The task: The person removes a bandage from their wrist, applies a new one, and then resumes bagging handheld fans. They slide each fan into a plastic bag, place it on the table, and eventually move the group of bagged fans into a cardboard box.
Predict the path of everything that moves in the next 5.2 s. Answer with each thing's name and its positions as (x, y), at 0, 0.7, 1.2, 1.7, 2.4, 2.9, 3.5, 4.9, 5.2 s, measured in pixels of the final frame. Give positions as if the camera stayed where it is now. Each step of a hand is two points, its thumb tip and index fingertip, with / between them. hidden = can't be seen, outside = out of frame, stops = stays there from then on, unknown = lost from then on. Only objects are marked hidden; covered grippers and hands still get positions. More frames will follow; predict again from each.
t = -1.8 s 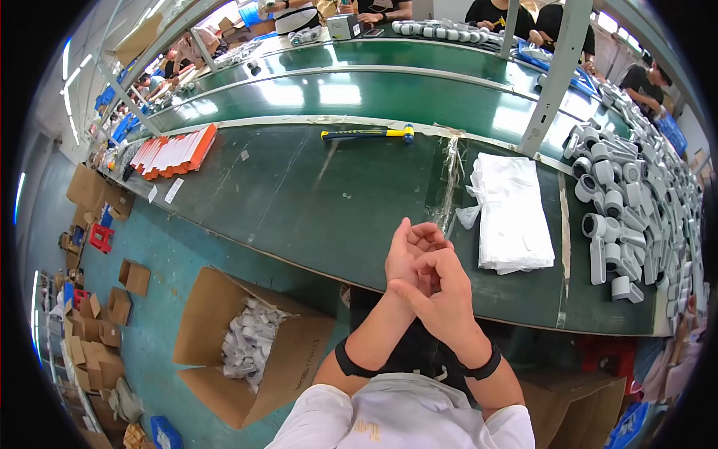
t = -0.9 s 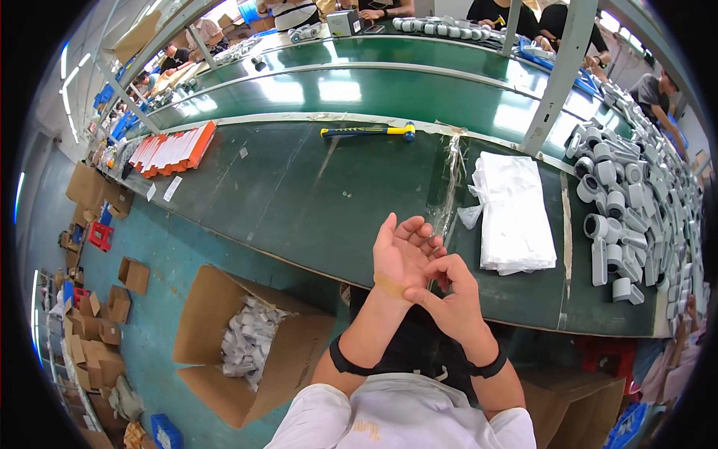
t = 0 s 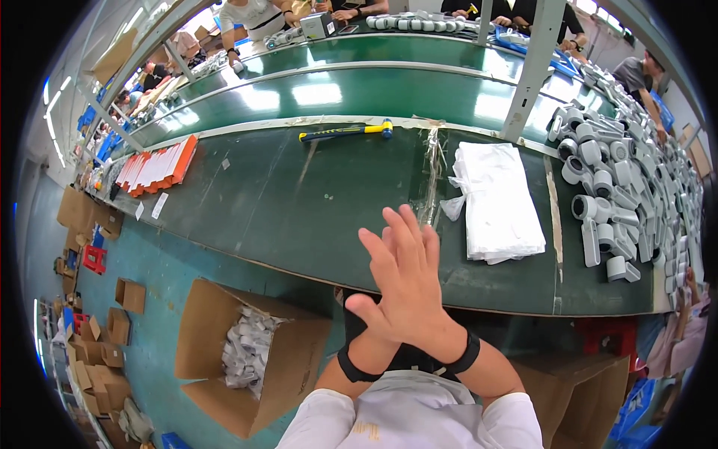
tan adhesive bandage: hidden (388, 294) hidden hidden hidden hidden hidden (457, 285) (466, 295)
white handheld fan: (588, 223) (588, 223) (588, 223) (588, 223) (591, 240) (574, 291) (554, 274) (562, 272) (534, 324)
clear plastic bag: hidden hidden hidden hidden hidden (504, 203) (502, 203) (506, 219) (510, 223)
left hand: (378, 227)/(407, 231) (358, 224)/(391, 226) (339, 207)/(339, 206) (378, 228)/(374, 222) (423, 224)/(420, 214) (495, 247)/(496, 241) (498, 235)/(497, 231) (509, 242)/(509, 239) (515, 256)/(513, 252)
right hand: (359, 293)/(380, 229) (422, 256)/(404, 219) (509, 302)/(488, 287) (588, 264)/(594, 264) (592, 275)/(586, 261) (546, 322)/(551, 295) (523, 293)/(535, 280) (534, 289)/(549, 277) (533, 334)/(545, 301)

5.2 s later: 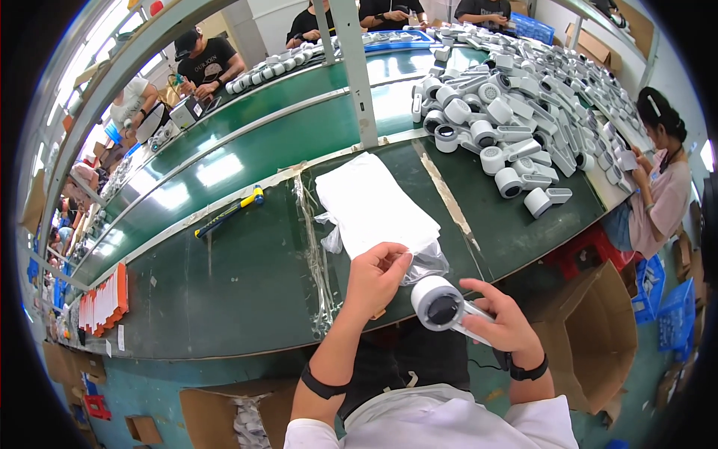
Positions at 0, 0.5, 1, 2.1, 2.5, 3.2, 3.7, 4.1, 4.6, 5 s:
tan adhesive bandage: (378, 314) (355, 324) hidden (294, 341) (300, 343) (273, 331) hidden hidden hidden hidden
white handheld fan: (454, 311) (429, 284) (403, 264) (283, 277) (280, 264) (244, 259) (203, 284) stops
white handheld fan: (545, 200) (545, 200) (545, 200) (545, 200) (545, 200) (545, 200) (545, 200) (544, 212) (526, 256) (461, 251)
clear plastic bag: (390, 229) (386, 237) (401, 259) (283, 263) (279, 256) (247, 257) (204, 282) (202, 287) stops
left hand: (407, 257)/(405, 254) (390, 269)/(390, 262) (426, 298)/(429, 292) (274, 275)/(287, 265) (290, 273)/(289, 260) (255, 282)/(243, 271) (206, 306)/(188, 294) (358, 271)/(357, 246) (388, 256)/(382, 252) (379, 241)/(378, 236)
right hand: (463, 319)/(462, 281) (438, 296)/(433, 267) (420, 282)/(429, 250) (343, 280)/(348, 278) (319, 297)/(327, 271) (350, 321)/(351, 317) (541, 222)/(546, 209) (560, 220)/(558, 206) (507, 275)/(510, 257) (443, 274)/(444, 264)

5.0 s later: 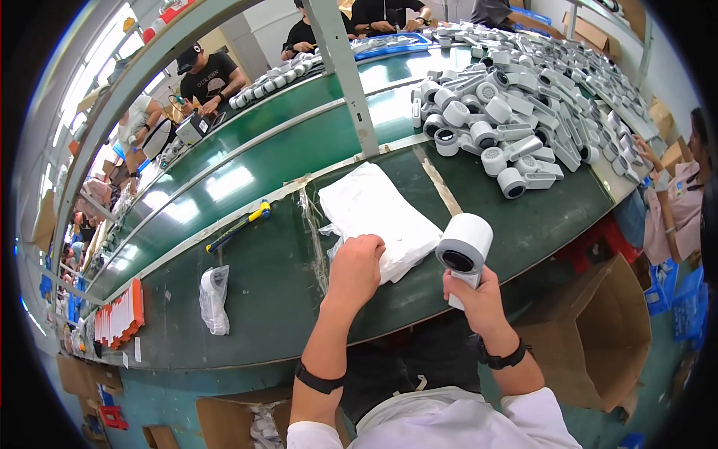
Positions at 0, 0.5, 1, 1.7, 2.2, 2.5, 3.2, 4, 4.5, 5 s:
tan adhesive bandage: hidden hidden (368, 321) (369, 322) (359, 327) (363, 331) (352, 325) (341, 339) (334, 346) (319, 344)
white handheld fan: (463, 256) (436, 254) (442, 245) (465, 275) (429, 298) (425, 283) (421, 290) (420, 257) (326, 281) (235, 286)
clear plastic bag: (380, 223) (375, 224) (380, 232) (387, 237) (391, 242) (386, 238) (390, 242) (418, 259) (321, 274) (239, 281)
left hand: (382, 249)/(381, 244) (385, 254)/(382, 249) (398, 263)/(401, 263) (392, 254)/(394, 251) (397, 265)/(402, 262) (388, 265)/(392, 261) (389, 264)/(398, 260) (415, 318)/(418, 305) (328, 277)/(330, 262) (243, 301)/(220, 295)
right hand: (446, 280)/(447, 269) (417, 271)/(421, 268) (413, 265)/(419, 255) (448, 293)/(455, 274) (439, 308)/(434, 269) (431, 294)/(430, 264) (424, 299)/(415, 270) (426, 256)/(421, 236) (383, 275)/(373, 265) (375, 316)/(372, 310)

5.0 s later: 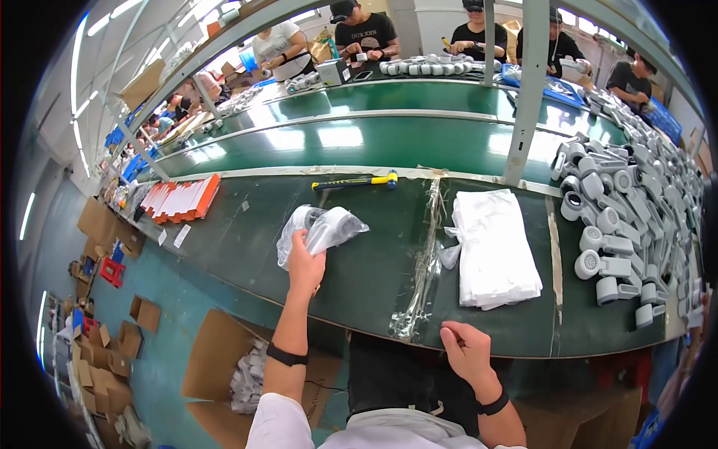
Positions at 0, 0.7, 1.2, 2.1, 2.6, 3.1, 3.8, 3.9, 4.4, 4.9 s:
tan adhesive bandage: (388, 329) (369, 316) (388, 331) (387, 348) (381, 342) (391, 362) (402, 352) (410, 352) (393, 342) (436, 350)
left hand: (325, 249)/(305, 232) (344, 246)/(363, 248) (364, 248)/(394, 249) (378, 252)/(405, 258) (382, 257)/(411, 263) (381, 259)/(413, 266) (385, 263)/(412, 270) (387, 265)/(410, 271) (400, 268)/(424, 276) (374, 272)/(398, 275)
right hand: (447, 329)/(447, 323) (446, 332)/(452, 319) (398, 339)/(404, 333) (396, 354)/(398, 349) (396, 346)/(404, 342) (397, 366)/(404, 363) (403, 358)/(419, 353) (415, 356)/(434, 350) (395, 349)/(409, 338) (437, 363)/(456, 356)

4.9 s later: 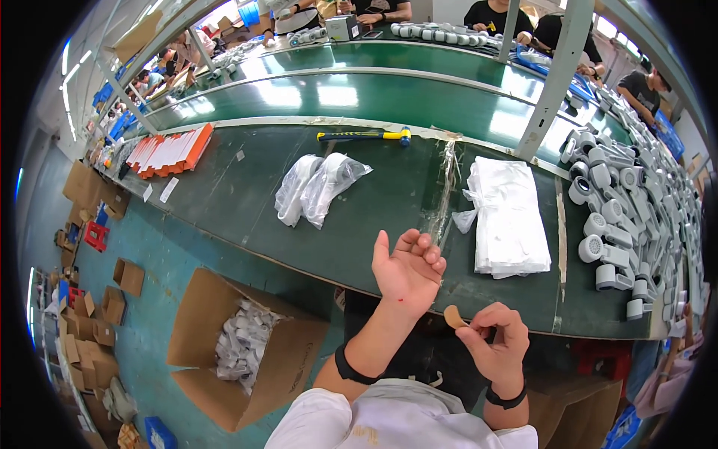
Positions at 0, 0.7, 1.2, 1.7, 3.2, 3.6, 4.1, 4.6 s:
tan adhesive bandage: (454, 318) (459, 313) (439, 310) (438, 309) hidden hidden hidden hidden
left hand: (388, 231)/(415, 236) (445, 289)/(450, 275) (427, 324)/(434, 308) (427, 310)/(432, 307) (332, 281)/(333, 280) (302, 264)/(314, 256) (276, 280)/(289, 294) (251, 296)/(272, 286)
right hand: (455, 332)/(476, 325) (461, 323)/(480, 316) (454, 315)/(459, 317) (446, 312)/(452, 313) (468, 296)/(471, 294) stops

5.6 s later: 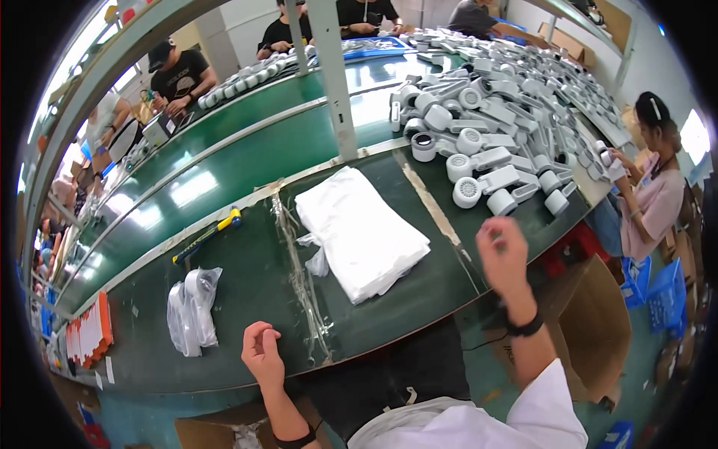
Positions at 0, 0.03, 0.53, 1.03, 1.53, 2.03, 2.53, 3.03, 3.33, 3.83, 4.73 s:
white handheld fan: (510, 199) (510, 199) (519, 207) (510, 238) (442, 251) (438, 258) (425, 250) (431, 261) (450, 282) (433, 312) (416, 283)
clear plastic bag: hidden hidden hidden (367, 226) (360, 225) (360, 227) (361, 234) (366, 239) (373, 252) (387, 252) (411, 280)
left hand: (270, 326)/(272, 325) (269, 325)/(271, 324) (294, 304)/(291, 298) (379, 266)/(374, 261) (375, 257)/(371, 252) (373, 258)/(371, 255) (386, 276)/(391, 274) (364, 276)/(370, 271) (367, 270)/(374, 266) (399, 278)/(405, 272) (433, 348)/(433, 337)
right hand: (476, 249)/(480, 242) (496, 229)/(500, 219) (531, 210)/(525, 199) (507, 254)/(506, 238) (431, 276)/(434, 264) (425, 280)/(429, 271) (396, 278)/(409, 260) (404, 290)/(415, 268) (431, 311)/(436, 287) (442, 331)/(434, 292) (421, 283)/(420, 261)

